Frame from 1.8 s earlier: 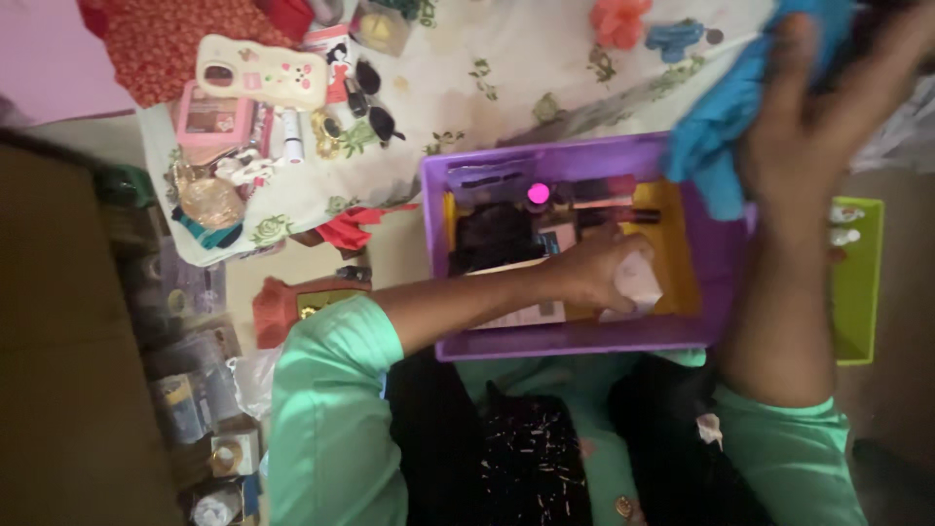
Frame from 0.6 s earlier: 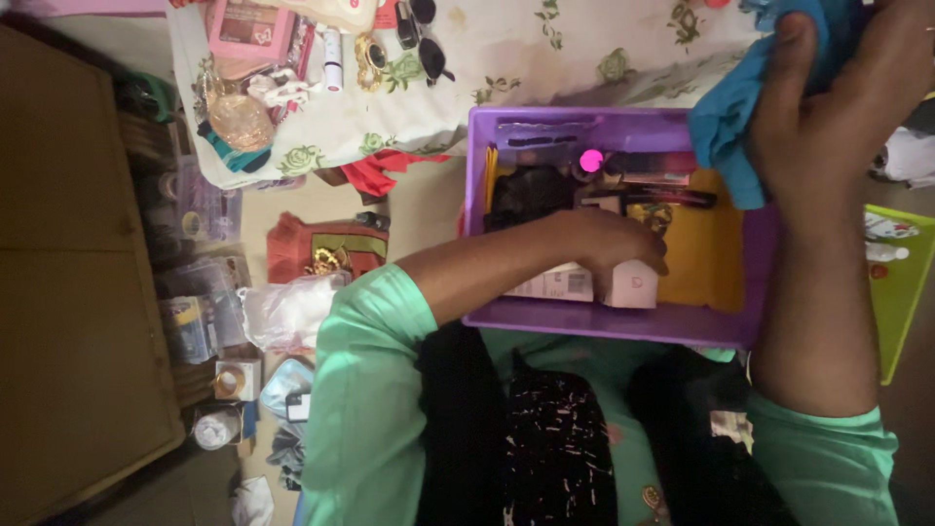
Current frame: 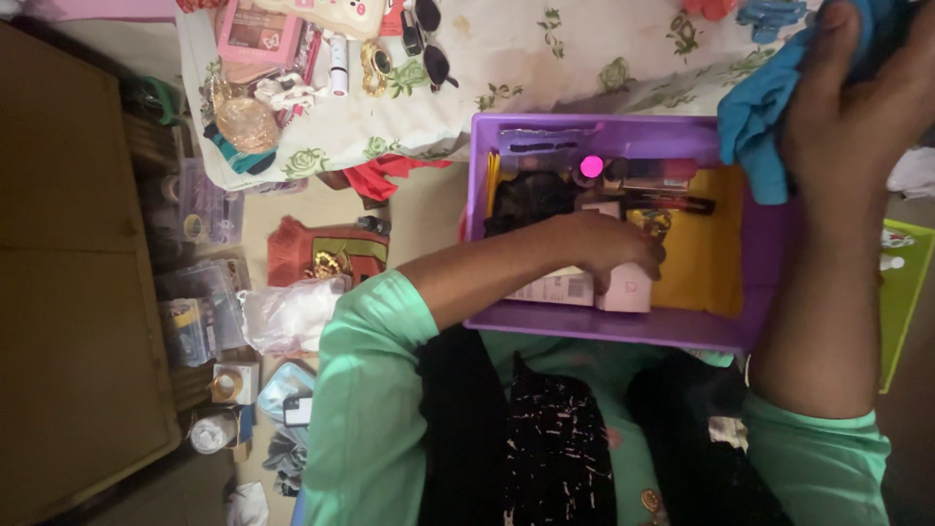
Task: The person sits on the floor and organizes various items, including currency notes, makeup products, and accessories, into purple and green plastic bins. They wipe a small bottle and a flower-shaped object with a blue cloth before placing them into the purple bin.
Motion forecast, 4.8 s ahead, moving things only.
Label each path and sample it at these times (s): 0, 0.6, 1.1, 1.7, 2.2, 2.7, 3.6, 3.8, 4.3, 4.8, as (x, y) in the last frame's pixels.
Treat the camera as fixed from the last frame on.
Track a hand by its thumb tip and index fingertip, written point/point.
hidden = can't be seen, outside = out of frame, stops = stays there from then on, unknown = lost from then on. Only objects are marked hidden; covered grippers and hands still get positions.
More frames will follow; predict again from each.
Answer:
blue cloth: (760, 117) (749, 107) (766, 111) (752, 118) (744, 119) (743, 119) (735, 128) (734, 126) (732, 127) (742, 121)
small pale pink box: (625, 288) (626, 286) (627, 289) (643, 290) (650, 291) (650, 290) (640, 296) (638, 296) (633, 296) (620, 299)
left hand: (595, 291)/(653, 279) (593, 300)/(652, 275) (599, 297)/(653, 278) (625, 298)/(657, 278) (650, 291)/(659, 284) (647, 285)/(661, 282) (618, 295)/(657, 296) (622, 289)/(658, 291) (621, 282)/(662, 290) (619, 296)/(645, 301)
right hand: (831, 54)/outside (828, 43)/outside (849, 37)/(855, 22) (824, 51)/(838, 30) (812, 53)/(835, 25) (806, 48)/(824, 24) (785, 58)/(803, 32) (782, 60)/(803, 25) (777, 60)/(803, 24) (791, 55)/(821, 13)

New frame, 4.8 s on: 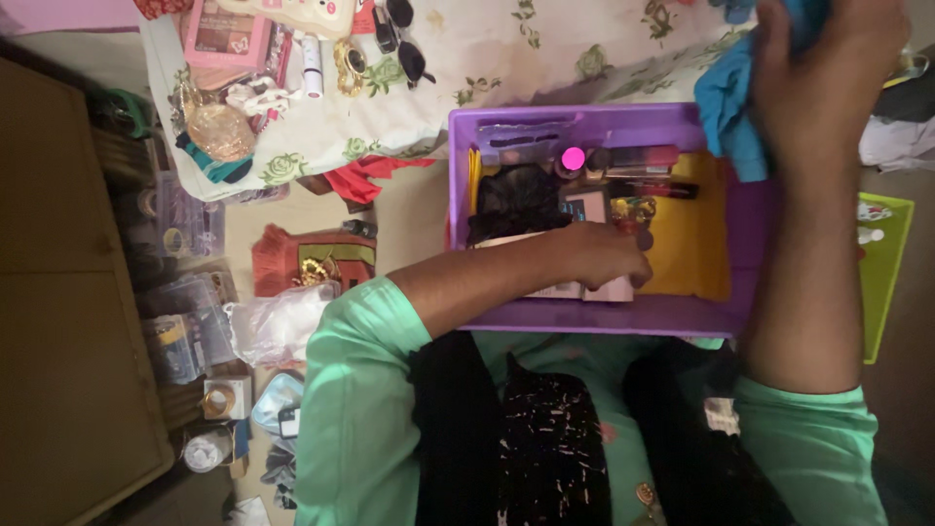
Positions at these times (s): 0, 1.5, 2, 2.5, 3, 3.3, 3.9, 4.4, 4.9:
blue cloth: (729, 105) (728, 126) outside (700, 28) (656, 77) (625, 126) (660, 79) (663, 81) (647, 96)
small pale pink box: (608, 282) (642, 261) stops
clear case with yellow makeup sponge: hidden outside (693, 9) outside (600, 49) (598, 32) (604, 12) (619, 34) (626, 16)
left hand: (607, 283)/(633, 288) outside (706, 64)/outside (666, 35)/outside (571, 28)/outside (559, 9)/outside (639, 47)/outside (597, 14)/outside (598, 14)/outside
right hand: (778, 39)/outside (713, 49)/(712, 34) outside (694, 39)/outside (664, 66)/(646, 19) (609, 134)/(575, 101) (663, 53)/outside (660, 52)/outside (649, 81)/(649, 23)

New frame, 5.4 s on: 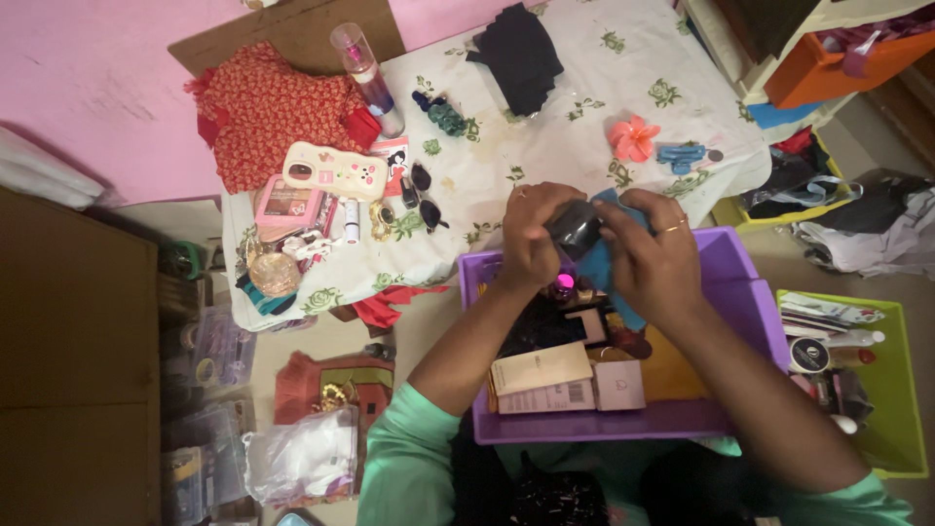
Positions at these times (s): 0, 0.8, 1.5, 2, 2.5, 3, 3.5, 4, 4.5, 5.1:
blue cloth: (603, 260) (607, 263) (653, 289) (647, 282) (662, 280) (692, 262) (669, 283) (669, 286) (675, 281) (658, 267)
clear case with yellow makeup sponge: (574, 229) (565, 193) (538, 305) (529, 300) (526, 301) (530, 308) (520, 299) (512, 295) stops
small dark bottle: (409, 191) (409, 191) (409, 191) (409, 191) (409, 191) (409, 191) (409, 191) (409, 191) (412, 180) (458, 184)
left hand: (536, 233)/(578, 199) (567, 200)/(546, 152) (551, 322)/(555, 278) (521, 310)/(536, 293) (521, 313)/(526, 292) (513, 309)/(517, 301) (522, 280)/(515, 274) (437, 234)/(427, 225) (425, 181)/(425, 174) (424, 185)/(413, 181)
right hand: (610, 232)/(600, 204) (619, 222)/(618, 202) (642, 237)/(641, 226) (633, 229)/(633, 221) (652, 220)/(652, 213) (709, 205)/(713, 192) (649, 225)/(652, 225) (655, 227)/(659, 231) (656, 225)/(660, 226) (638, 213)/(643, 215)

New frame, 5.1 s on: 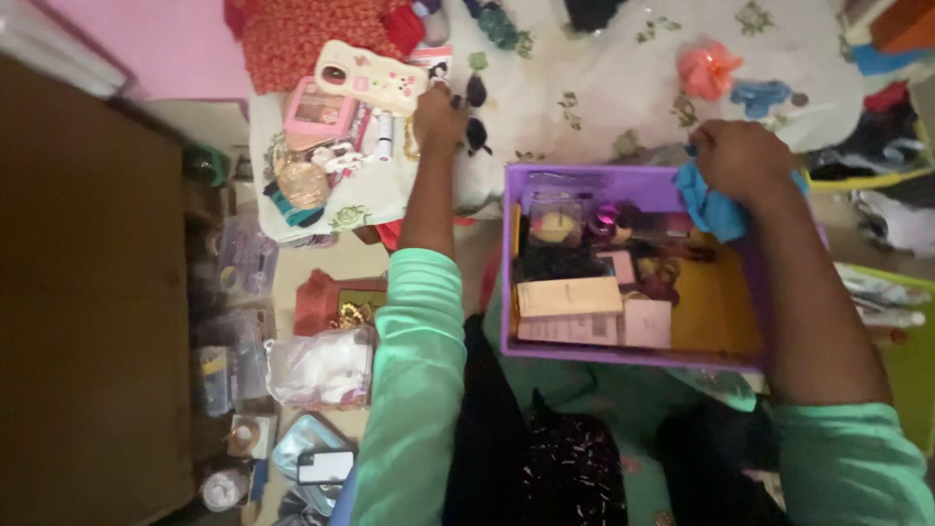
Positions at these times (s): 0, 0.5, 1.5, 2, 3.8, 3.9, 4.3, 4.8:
blue cloth: (709, 202) (711, 190) (770, 172) (671, 211) hidden hidden (827, 146) (817, 145)
small dark bottle: (506, 94) (573, 96) (657, 146) (661, 147) hidden hidden hidden hidden
blue hair claw clip: (760, 96) (760, 96) (760, 96) (760, 96) (760, 96) (760, 96) (762, 107) (782, 95)
purple plastic bin: (650, 269) (650, 269) (650, 269) (650, 269) (687, 288) (691, 285) (662, 288) (669, 290)
left hand: (462, 101)/(449, 97) (549, 56)/(569, 71) (651, 114)/(636, 152) (644, 129)/(640, 137) (697, 192)/(704, 177) (683, 194)/(688, 181) (654, 197)/(652, 188) (656, 201)/(649, 194)
right hand: (697, 140)/(700, 144) (687, 115)/(714, 114) (660, 142)/(672, 149) (660, 128)/(668, 148) unknown

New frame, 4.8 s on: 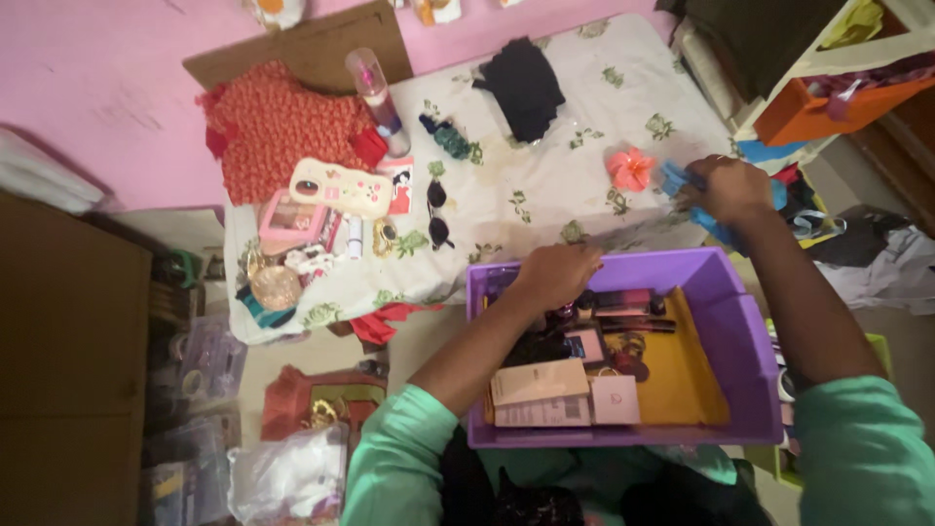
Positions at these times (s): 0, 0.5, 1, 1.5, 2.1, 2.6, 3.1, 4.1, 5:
blue cloth: (723, 216) (664, 286) (633, 283) (641, 291) (640, 286) (635, 294) (634, 280) (634, 239) (616, 276)
blue hair claw clip: (679, 180) (612, 222) (610, 224) (610, 209) (613, 213) (606, 222) (588, 206) (582, 220) (572, 219)
left hand: (598, 269)/(592, 263) (592, 222)/(609, 206) (580, 211)/(607, 217) (589, 208)/(595, 203) (553, 214)/(588, 187) (596, 225)/(600, 203) (585, 227)/(576, 189) (565, 207)/(592, 218) (557, 195)/(579, 220)
right hand: (682, 194)/(687, 173) (618, 244)/(614, 220) (599, 257)/(609, 226) (604, 242)/(616, 205) (624, 227)/(621, 211) (610, 240)/(612, 218) (641, 234)/(655, 214) (651, 223)/(646, 205) (589, 272)/(569, 249)

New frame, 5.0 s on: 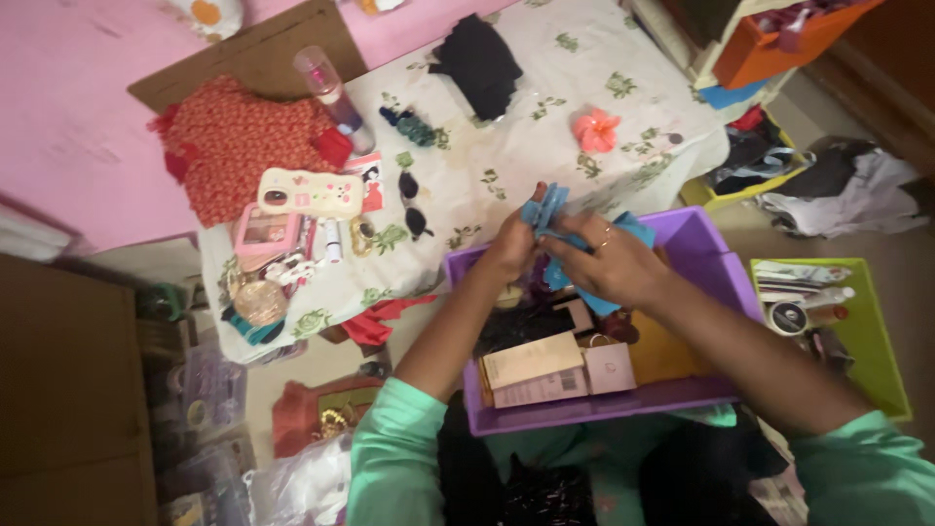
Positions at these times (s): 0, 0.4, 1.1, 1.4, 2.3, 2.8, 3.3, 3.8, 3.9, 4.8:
blue cloth: (596, 263) (616, 235) (642, 317) (689, 340) (638, 292) (685, 131) (668, 154) (612, 234) (593, 264) (646, 189)
blue hair claw clip: (545, 210) (552, 234) (596, 247) (617, 302) (557, 320) stops
coral flower hair clip: (596, 130) (596, 130) (596, 130) (596, 130) (596, 130) (596, 130) (570, 152) (504, 171) (443, 214) (523, 197)
left hand: (536, 187)/(560, 210) (548, 208)/(540, 264) (590, 263)/(600, 243) (562, 305)/(572, 272) (535, 288)/(541, 280) (534, 289)/(539, 284) (543, 290)/(546, 287) (540, 259)/(524, 227) (536, 236)/(520, 195) (561, 218)/(548, 178)
right hand: (570, 260)/(547, 240) (632, 205)/(617, 185) (604, 271)/(610, 237) (646, 308)/(638, 271) (605, 239)/(614, 238) (617, 145)/(598, 118) (598, 162)/(608, 139) (607, 145)/(591, 152) (587, 177)/(564, 178) (648, 198)/(691, 179)

